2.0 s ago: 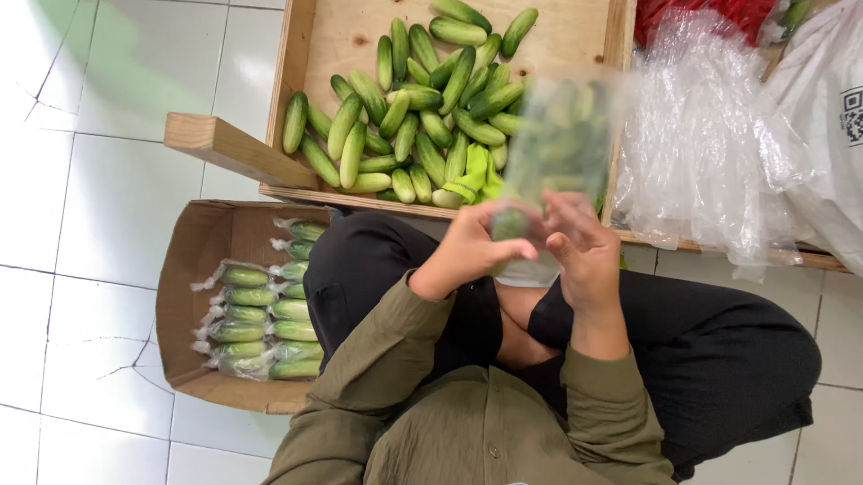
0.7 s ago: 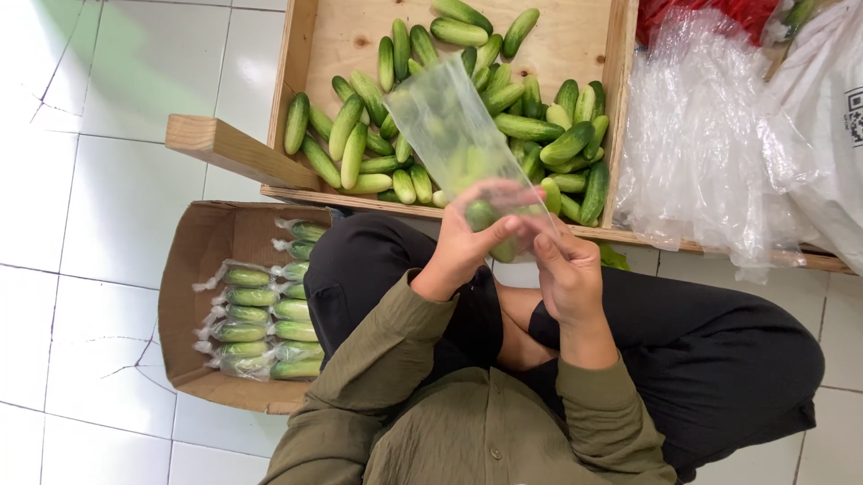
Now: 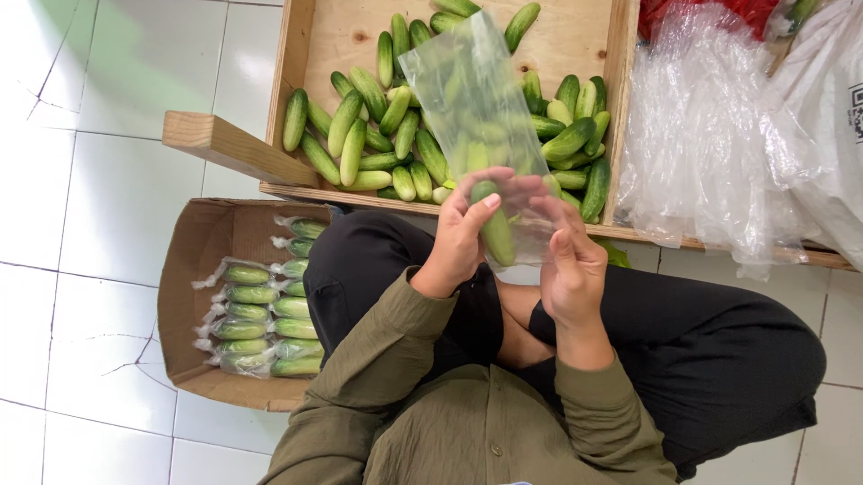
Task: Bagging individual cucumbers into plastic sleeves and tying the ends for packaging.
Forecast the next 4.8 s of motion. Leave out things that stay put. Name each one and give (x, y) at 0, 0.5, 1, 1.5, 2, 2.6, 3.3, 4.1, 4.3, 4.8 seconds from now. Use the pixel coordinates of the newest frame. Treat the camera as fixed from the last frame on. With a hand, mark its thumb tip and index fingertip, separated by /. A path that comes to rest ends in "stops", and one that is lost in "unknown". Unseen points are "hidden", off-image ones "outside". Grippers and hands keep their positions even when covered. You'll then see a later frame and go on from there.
cucumber in clear plastic sleeve: (494, 222) (498, 218) (500, 220) (509, 216) (490, 207) (475, 232) (494, 269) (488, 300) (492, 295) (487, 285)
left hand: (497, 195)/(509, 165) (489, 187)/(500, 170) (464, 182)/(522, 171) (512, 222)/(524, 170) (504, 197)/(496, 171) (477, 184)/(495, 176) (547, 256)/(543, 278) (543, 273)/(521, 298) (556, 302)/(520, 303) (561, 297)/(562, 270)
right hand: (557, 231)/(548, 199) (491, 254)/(499, 219) (487, 249)/(515, 214) (520, 237)/(528, 215) (501, 242)/(520, 211) (494, 241)/(493, 222) (577, 203)/(587, 221) (588, 248)/(577, 242) (625, 232)/(618, 228) (562, 258)/(566, 256)

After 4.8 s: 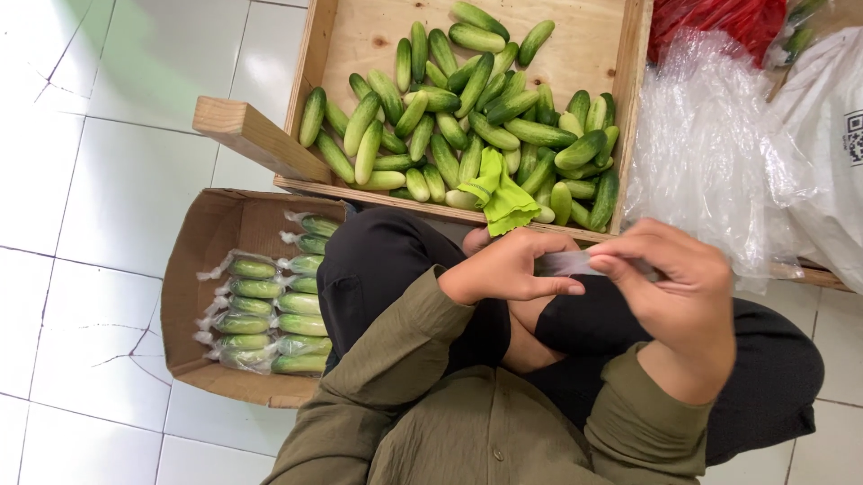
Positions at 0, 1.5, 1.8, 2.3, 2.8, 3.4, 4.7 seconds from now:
cucumber in clear plastic sleeve: (510, 280) (523, 220) (520, 216) (532, 226) (544, 247) (539, 245) (520, 271)
left hand: (581, 294)/(580, 270) (530, 194)/(522, 189) (526, 190)/(515, 187) (533, 200)/(527, 199) (558, 231)/(553, 219) (552, 235)/(552, 225) (561, 233)/(566, 224)
right hand: (589, 253)/(592, 252) (500, 219)/(499, 208) (507, 226)/(505, 215) (527, 216)/(532, 216) (563, 222)/(565, 226) (562, 221)/(555, 206) (572, 218)/(570, 218)

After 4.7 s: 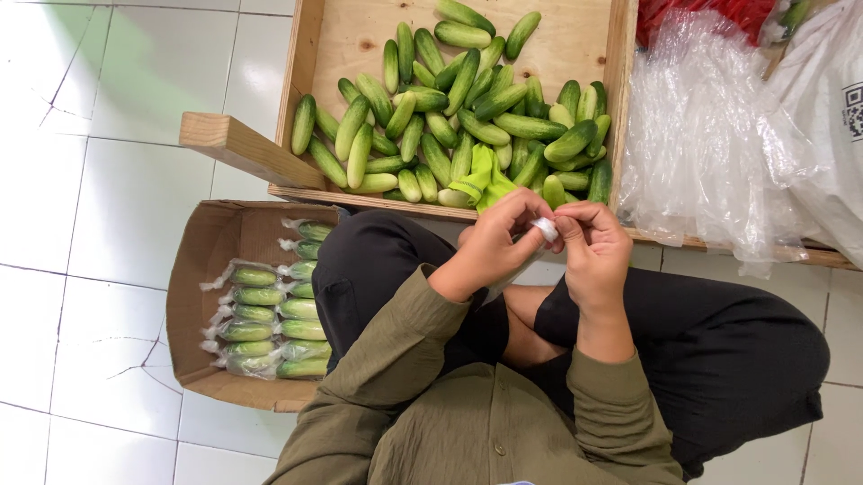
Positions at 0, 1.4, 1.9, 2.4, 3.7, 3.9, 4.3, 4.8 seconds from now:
cucumber in clear plastic sleeve: (510, 267) (504, 227) (502, 235) (491, 246) (259, 233) (263, 223) (273, 225) (265, 251)
left hand: (548, 226)/(552, 217) (480, 173)/(468, 169) (515, 215)/(540, 202) (504, 221)/(512, 216) (175, 261)/(222, 218) (219, 263)/(216, 260) (256, 267)/(246, 264) (262, 285)/(251, 289)
right hand: (560, 210)/(558, 211) (505, 254)/(496, 264) (517, 263)/(506, 280) (503, 267)/(499, 284) (265, 254)/(263, 227) (262, 229)/(271, 216) (277, 230)/(280, 214) (275, 260)/(276, 249)

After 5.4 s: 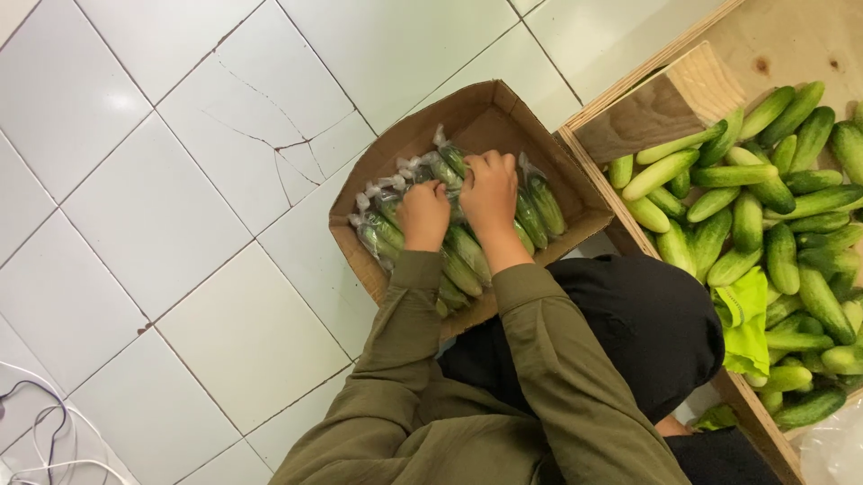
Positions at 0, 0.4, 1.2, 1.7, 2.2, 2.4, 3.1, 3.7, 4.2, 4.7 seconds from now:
cucumber in clear plastic sleeve: (458, 163) (466, 164) (466, 164) (466, 164) (457, 164) (457, 164) (472, 181) stops
lime green cloth: (743, 321) (743, 321) (743, 321) (743, 321) (743, 321) (743, 321) (743, 321) (744, 322) (713, 319) (704, 325)
large pale green cucumber: (712, 240) (712, 240) (712, 240) (712, 240) (712, 240) (712, 240) (712, 240) (712, 240) (709, 252) (682, 230)
left hand: (441, 188)/(439, 190) (432, 171)/(434, 174) (438, 158)/(429, 167) (439, 170)/(425, 161) (432, 172)/(415, 163) (432, 178)/(418, 169) (515, 236)/(513, 220) (706, 339)/(714, 328) (780, 274)/(776, 266) (708, 277)/(700, 258)
right hand: (470, 172)/(467, 165) (471, 197)/(471, 195) (459, 196)/(457, 204) (462, 207)/(459, 206) (463, 192)/(463, 169) (460, 194)/(460, 176) (766, 253)/(763, 243) (726, 349)/(772, 340) (728, 347)/(727, 342) (723, 353)/(718, 344)

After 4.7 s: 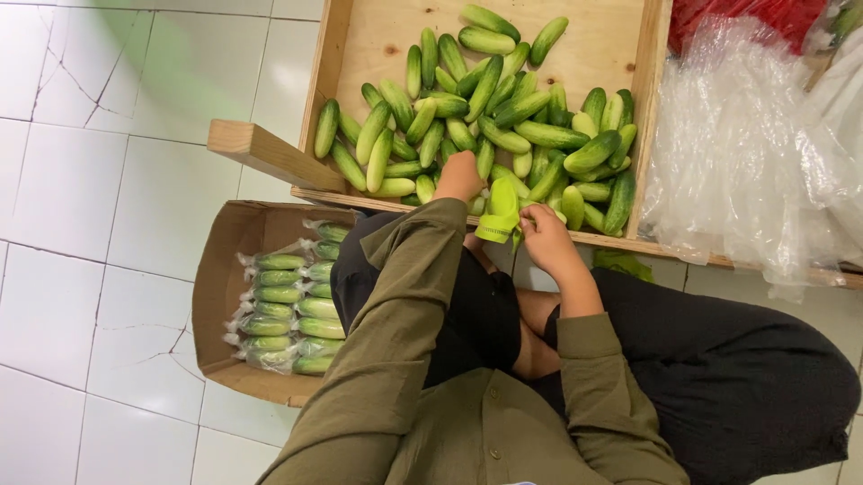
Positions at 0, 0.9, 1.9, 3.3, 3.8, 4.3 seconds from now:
lime green cloth: (500, 213) (533, 229) (484, 218) (483, 163) (479, 169) (461, 182)
large pale green cucumber: (460, 164) (495, 190) (474, 182) (488, 202) (491, 192) (471, 186)
left hand: (485, 180)/(471, 173) (462, 149)/(489, 148) (435, 134)/(469, 124) (465, 151)/(486, 145) (463, 142)/(480, 146) (432, 142)/(458, 130)
right hand: (522, 220)/(519, 217) (556, 210)/(547, 187) (477, 233)/(477, 201) (473, 183)/(469, 156) (459, 171)/(457, 156) (445, 188)/(438, 172)

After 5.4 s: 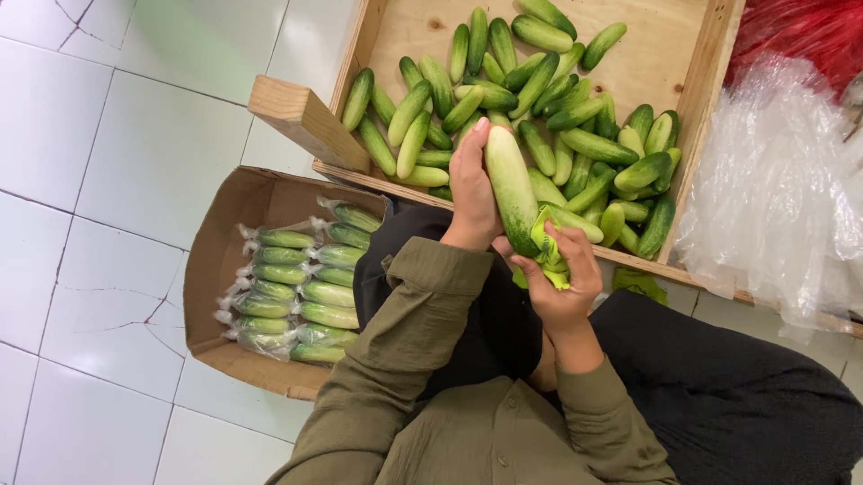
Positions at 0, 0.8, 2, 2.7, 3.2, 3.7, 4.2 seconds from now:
lime green cloth: (546, 249) (545, 252) (534, 207) (570, 152) (541, 212) (574, 140) (551, 217)
large pale green cucumber: (512, 189) (516, 193) (525, 171) (536, 202) (526, 176) (540, 196) (522, 177)
left hand: (483, 121)/(499, 138) (494, 139)/(498, 148) (516, 138)/(539, 117) (554, 150)/(567, 140) (515, 128)/(548, 116) (538, 143)/(552, 145) (501, 133)/(529, 122)
right hand: (513, 254)/(551, 222) (516, 255)/(549, 230) (524, 220)/(529, 188) (580, 159)/(578, 125) (527, 219)/(526, 199) (573, 154)/(577, 127) (537, 226)/(535, 213)

